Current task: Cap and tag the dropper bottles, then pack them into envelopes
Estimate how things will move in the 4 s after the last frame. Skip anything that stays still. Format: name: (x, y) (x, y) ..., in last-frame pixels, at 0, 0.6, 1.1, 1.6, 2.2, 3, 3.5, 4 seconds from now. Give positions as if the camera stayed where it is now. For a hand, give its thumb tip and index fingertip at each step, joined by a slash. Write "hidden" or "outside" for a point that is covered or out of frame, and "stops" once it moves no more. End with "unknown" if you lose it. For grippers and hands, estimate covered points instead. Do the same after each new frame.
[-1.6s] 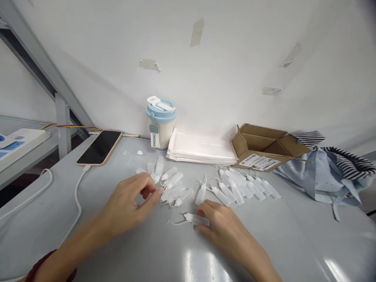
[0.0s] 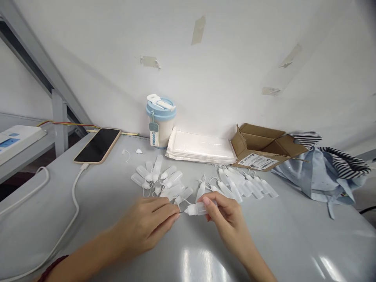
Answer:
translucent dropper bottle: (199, 208) (200, 207) (194, 211) (191, 200) (176, 191) stops
translucent dropper bottle: (201, 191) (201, 191) (201, 191) (201, 191) (202, 201) (209, 202) (197, 211) (196, 212)
left hand: (173, 211)/(178, 214) (171, 211)/(178, 217) (172, 215)/(179, 221) (165, 202)/(168, 208) (163, 192)/(152, 208) (166, 198)/(157, 213) (173, 204)/(179, 191) (173, 199)/(174, 209)
right hand: (205, 198)/(201, 214) (205, 197)/(201, 211) (199, 202)/(195, 213) (197, 202)/(194, 197) (197, 208)/(194, 197) (207, 200)/(210, 205) (191, 213)/(187, 213) (192, 211)/(187, 218)

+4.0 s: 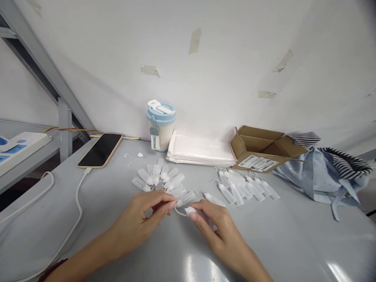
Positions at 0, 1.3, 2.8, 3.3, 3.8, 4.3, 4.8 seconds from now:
translucent dropper bottle: (196, 214) (195, 218) (194, 221) (191, 221) (168, 179) stops
translucent dropper bottle: (215, 201) (215, 201) (215, 201) (215, 201) (214, 200) (201, 202) (201, 212)
left hand: (174, 202)/(175, 212) (177, 212)/(178, 226) (173, 218)/(180, 221) (173, 219)/(178, 228) (157, 189)/(159, 187) (171, 209)/(178, 190) (170, 202)/(180, 198)
right hand: (193, 214)/(188, 221) (192, 219)/(184, 223) (192, 224)/(188, 224) (188, 227)/(182, 226) (215, 203)/(210, 195) (202, 206)/(191, 199) (203, 203)/(203, 220)

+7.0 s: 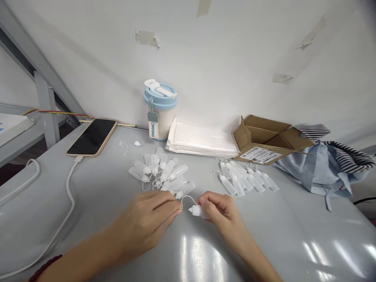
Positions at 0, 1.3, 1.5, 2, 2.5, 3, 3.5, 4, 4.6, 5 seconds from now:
translucent dropper bottle: (201, 211) (202, 216) (205, 206) (206, 206) (207, 210) (202, 211) (201, 210) (199, 214) (196, 215) (191, 185)
right hand: (201, 199)/(207, 216) (201, 200)/(203, 220) (203, 196)/(207, 214) (206, 196)/(205, 211) (207, 199)/(206, 214) (203, 200)/(213, 216) (203, 198)/(211, 215) (200, 203)/(210, 218) (198, 204)/(209, 216) (210, 183)/(211, 196)

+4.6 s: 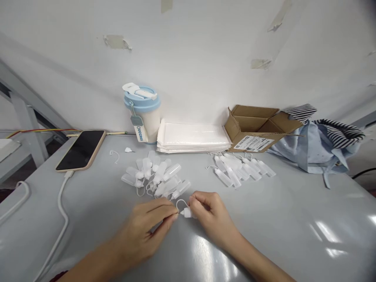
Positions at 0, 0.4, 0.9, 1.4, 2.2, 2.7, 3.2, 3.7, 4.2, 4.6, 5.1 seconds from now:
translucent dropper bottle: (192, 213) (184, 184) (170, 185) stops
translucent dropper bottle: (223, 178) (223, 178) (216, 183) (207, 189) (203, 207) (201, 211) (199, 213) (199, 214) (199, 218) (198, 214) (195, 223)
left hand: (172, 214)/(182, 220) (158, 194)/(164, 197) (155, 187)/(149, 198) (163, 198)/(162, 208) (169, 209)/(175, 214) (171, 213)/(178, 216) (173, 212)/(176, 217) (172, 213)/(179, 218) (175, 218)/(178, 230) (175, 215)/(178, 215) (174, 217)/(166, 242)
right hand: (193, 202)/(204, 212) (202, 179)/(205, 191) (217, 184)/(215, 176) (205, 190)/(201, 187) (191, 207)/(187, 206) (190, 210)/(188, 212) (189, 208)/(189, 212) (189, 212)/(189, 215) (189, 219)/(190, 222) (188, 212)/(189, 208) (184, 224)/(186, 216)

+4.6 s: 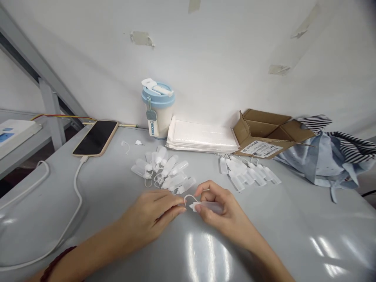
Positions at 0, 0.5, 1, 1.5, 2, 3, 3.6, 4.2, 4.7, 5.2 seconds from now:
translucent dropper bottle: (208, 208) (205, 215) (215, 197) (201, 188) stops
translucent dropper bottle: (237, 182) (237, 182) (237, 182) (236, 180) (235, 179) (185, 215) (201, 192) (201, 194) (200, 195) (195, 203)
left hand: (182, 207)/(185, 208) (181, 208)/(173, 231) (180, 195)/(183, 198) (171, 188)/(178, 190) (171, 192)/(178, 193) unknown
right hand: (195, 206)/(196, 202) (190, 217)/(193, 210) (201, 197)/(199, 186) (232, 168)/(231, 161) (236, 165)/(233, 163) (186, 211)/(186, 219) (207, 181)/(204, 191) (205, 182)/(202, 192) (205, 184)/(201, 195) (197, 194)/(194, 204)

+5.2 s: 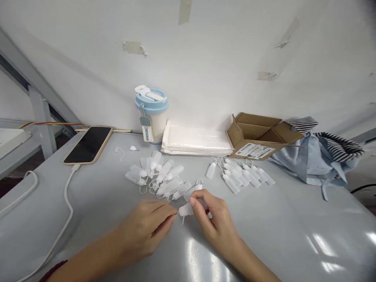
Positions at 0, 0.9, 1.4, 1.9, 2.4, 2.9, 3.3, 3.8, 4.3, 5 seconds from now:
translucent dropper bottle: (192, 192) (195, 188) (196, 187) (187, 197) (185, 204) (187, 201) (189, 200) (189, 199) (196, 196) (196, 196)
translucent dropper bottle: (190, 208) (187, 196) (181, 185) stops
translucent dropper bottle: (211, 170) (211, 170) (211, 170) (211, 170) (211, 170) (211, 170) (211, 170) (211, 170) (212, 169) (200, 182)
left hand: (171, 213)/(176, 222) (170, 200)/(169, 213) (167, 196)/(161, 209) (170, 193)/(172, 192) (171, 199)/(173, 213) (169, 196)/(176, 189) (176, 208)/(183, 187) (174, 210)/(180, 185) (170, 195)/(172, 190) (167, 188)/(169, 183)
right hand: (192, 199)/(189, 210) (196, 188)/(191, 195) (193, 193)/(194, 193) (190, 203)/(184, 208) (192, 210)/(185, 222) (190, 209)/(193, 220) (191, 208)/(193, 225) (191, 206)/(195, 223) (208, 177)/(206, 181) (205, 185)/(204, 185)

